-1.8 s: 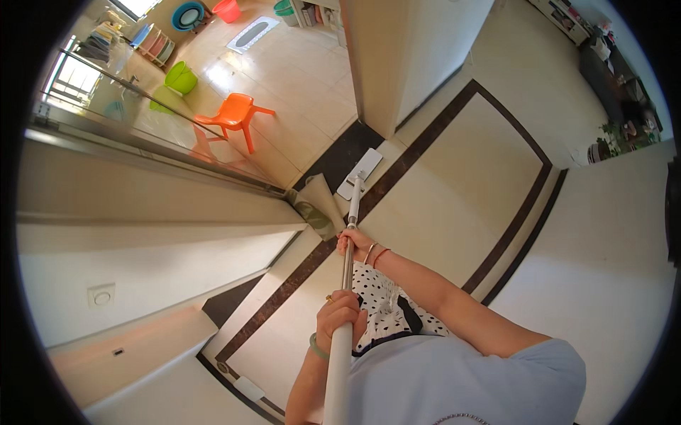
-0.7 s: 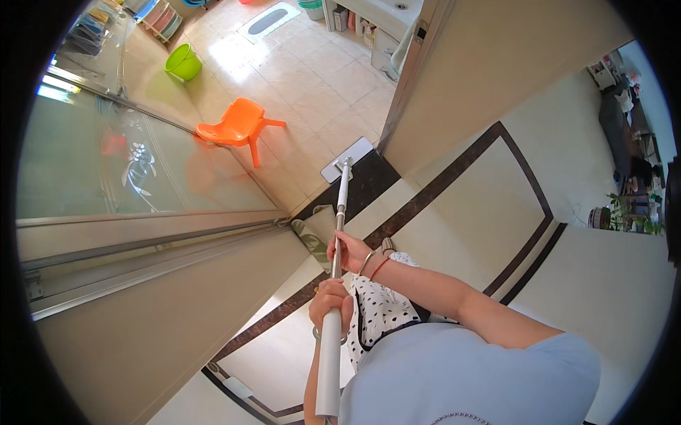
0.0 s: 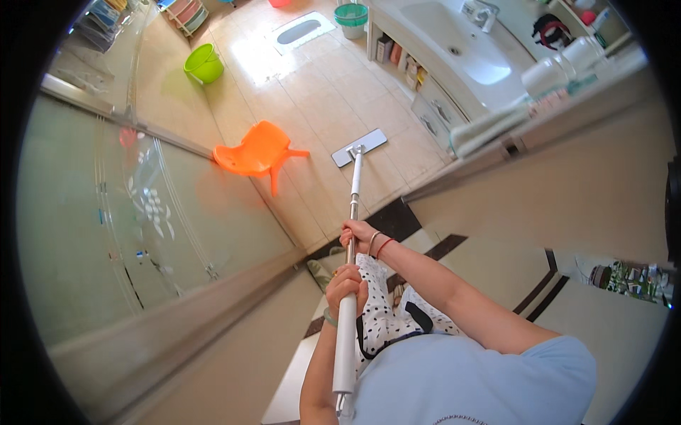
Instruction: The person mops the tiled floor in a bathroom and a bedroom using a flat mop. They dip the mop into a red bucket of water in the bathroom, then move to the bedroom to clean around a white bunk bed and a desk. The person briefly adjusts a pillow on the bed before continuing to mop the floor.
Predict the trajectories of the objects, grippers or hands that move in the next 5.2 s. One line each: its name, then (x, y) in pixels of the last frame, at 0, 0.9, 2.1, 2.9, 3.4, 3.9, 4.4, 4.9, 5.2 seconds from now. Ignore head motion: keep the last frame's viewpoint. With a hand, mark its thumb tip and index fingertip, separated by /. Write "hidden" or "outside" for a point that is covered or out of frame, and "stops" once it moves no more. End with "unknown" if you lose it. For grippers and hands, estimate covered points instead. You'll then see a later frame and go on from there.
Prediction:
white flat mop with metal pole: (352, 246) (324, 121) (329, 91) (281, 39) (298, 54) (345, 71) (294, 17) (292, 16) (338, 34)
left hand: (364, 278)/(358, 290) (322, 114)/(310, 119) (290, 56)/(284, 55) (246, 21)/(240, 19) (258, 34)/(253, 29) (318, 34)/(310, 32) outside outside (313, 1)/(310, 1)
right hand: (340, 224)/(345, 227) (333, 126)/(327, 116) (344, 122)/(347, 120) (286, 61)/(288, 62) (307, 80)/(309, 81) (365, 99)/(368, 102) (303, 44)/(304, 45) (302, 43)/(306, 43) (352, 64)/(358, 64)

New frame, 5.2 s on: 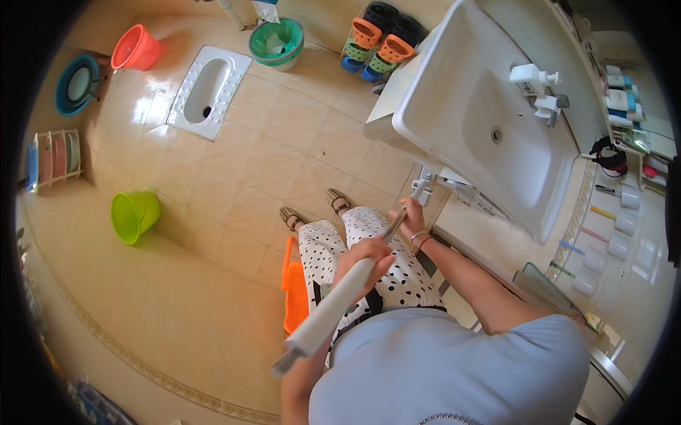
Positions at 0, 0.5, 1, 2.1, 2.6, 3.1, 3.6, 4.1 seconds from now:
white flat mop with metal pole: (395, 223) (281, 202) (283, 171) (418, 239) (344, 254) (314, 244) (402, 241) (382, 267)
left hand: (392, 261)/(384, 260) (220, 261)/(213, 268) (239, 232)/(236, 242) (417, 276)/(413, 275) (322, 318)/(314, 323) (309, 350)/(300, 349) (394, 277)/(391, 281) (370, 297)/(364, 299)
right hand: (393, 209)/(400, 207) (296, 182)/(298, 182) (298, 154)/(295, 151) (414, 221)/(420, 216) (339, 228)/(343, 231) (296, 226)/(306, 226) (397, 225)/(400, 227) (382, 249)/(386, 253)

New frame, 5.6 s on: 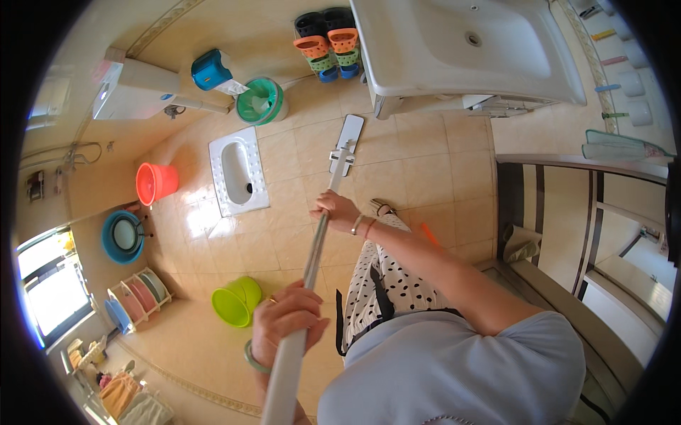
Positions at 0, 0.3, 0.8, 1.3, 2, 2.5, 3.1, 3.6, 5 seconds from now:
white flat mop with metal pole: (320, 233) (378, 225) (358, 213) (311, 256) (288, 258) (264, 274) (246, 267) (131, 286) (104, 266)
left hand: (329, 315)/(314, 323) (369, 284)/(356, 287) (331, 265)/(326, 268) (291, 332)/(295, 336) (250, 313)/(242, 316) (234, 334)/(226, 339) (180, 324)/(180, 324) (113, 364)/(121, 367) (88, 305)/(92, 307)
right hand: (313, 212)/(324, 212) (382, 206)/(390, 206) (369, 198)/(373, 195) (321, 239)/(322, 238) (311, 234)/(316, 234) (282, 240)/(289, 242) (288, 214)/(291, 218) (154, 253)/(155, 255) (121, 245)/(123, 249)

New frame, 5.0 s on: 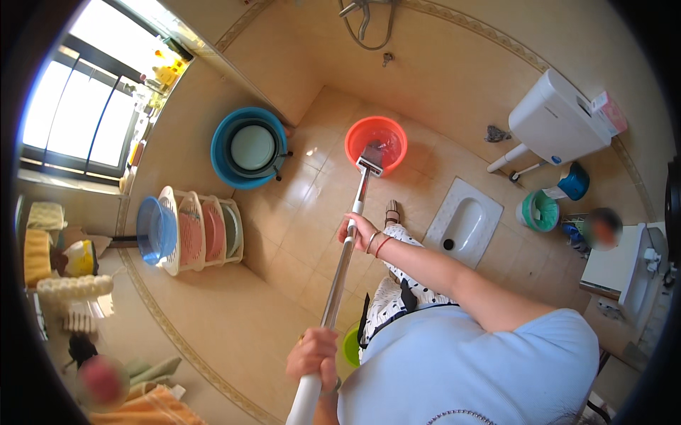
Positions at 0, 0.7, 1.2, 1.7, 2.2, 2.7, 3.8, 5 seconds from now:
white flat mop with metal pole: (347, 251) (334, 187) (312, 142) (320, 120) (312, 121) (346, 127) (344, 126) (342, 119)
left hand: (328, 361)/(325, 362) (332, 182)/(327, 195) (300, 107)/(294, 129) (300, 90)/(286, 101) (301, 92)/(292, 103) (310, 85)/(299, 93) (318, 88)/(306, 95) (313, 80)/(303, 86)
right hand: (344, 214)/(347, 223) (336, 175)/(337, 179) (325, 144)/(324, 147) (333, 132)/(332, 134) (322, 129)/(324, 131) (353, 144)/(354, 147) (349, 141)/(350, 144) (345, 137)/(345, 139)

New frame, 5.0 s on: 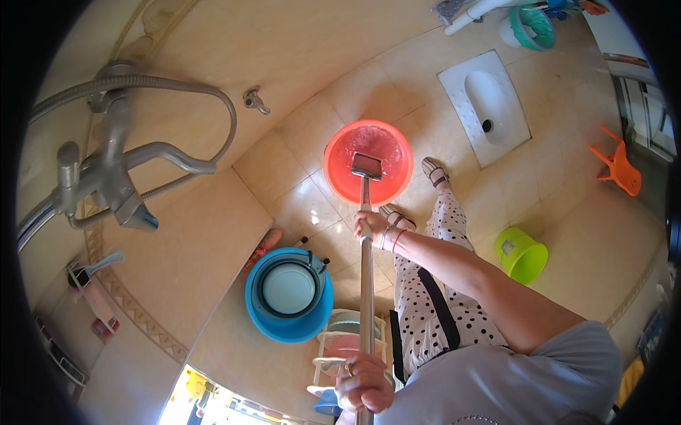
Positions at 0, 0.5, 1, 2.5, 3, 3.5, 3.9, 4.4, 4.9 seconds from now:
white flat mop with metal pole: (366, 257) (368, 243) (373, 308) (381, 368) (380, 357) (389, 352) (389, 349) (388, 352) (398, 376)
left hand: (370, 381)/(371, 389) (378, 391)/(374, 395) (388, 376)/(386, 376) outside outside outside outside outside outside
right hand: (352, 217)/(356, 219) (359, 193)/(365, 196) (356, 249)/(362, 255) (355, 278)/(356, 278) (357, 271)/(362, 271) (366, 265)/(368, 266) (361, 264)/(363, 264) (363, 263)/(365, 263) (387, 255)/(385, 262)

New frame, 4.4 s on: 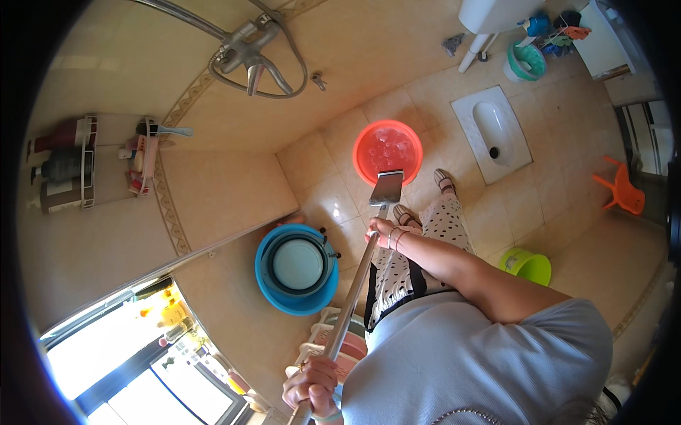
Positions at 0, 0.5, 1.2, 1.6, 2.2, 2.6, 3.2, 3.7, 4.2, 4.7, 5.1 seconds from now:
white flat mop with metal pole: (367, 257) (365, 215) (546, 200) (536, 194) (562, 156) (591, 148) hidden hidden hidden hidden hidden
left hand: (313, 404)/(327, 401) (222, 418)/(242, 416) outside (544, 270)/(522, 280) (592, 165)/(583, 175) (645, 150)/(641, 151) unknown
right hand: (365, 218)/(366, 219) (377, 170)/(375, 174) (523, 157)/(526, 172) (517, 149)/(522, 161) (546, 145)/(550, 152) (559, 140)/(556, 146) (629, 127)/(625, 129) (646, 122)/(645, 124) unknown

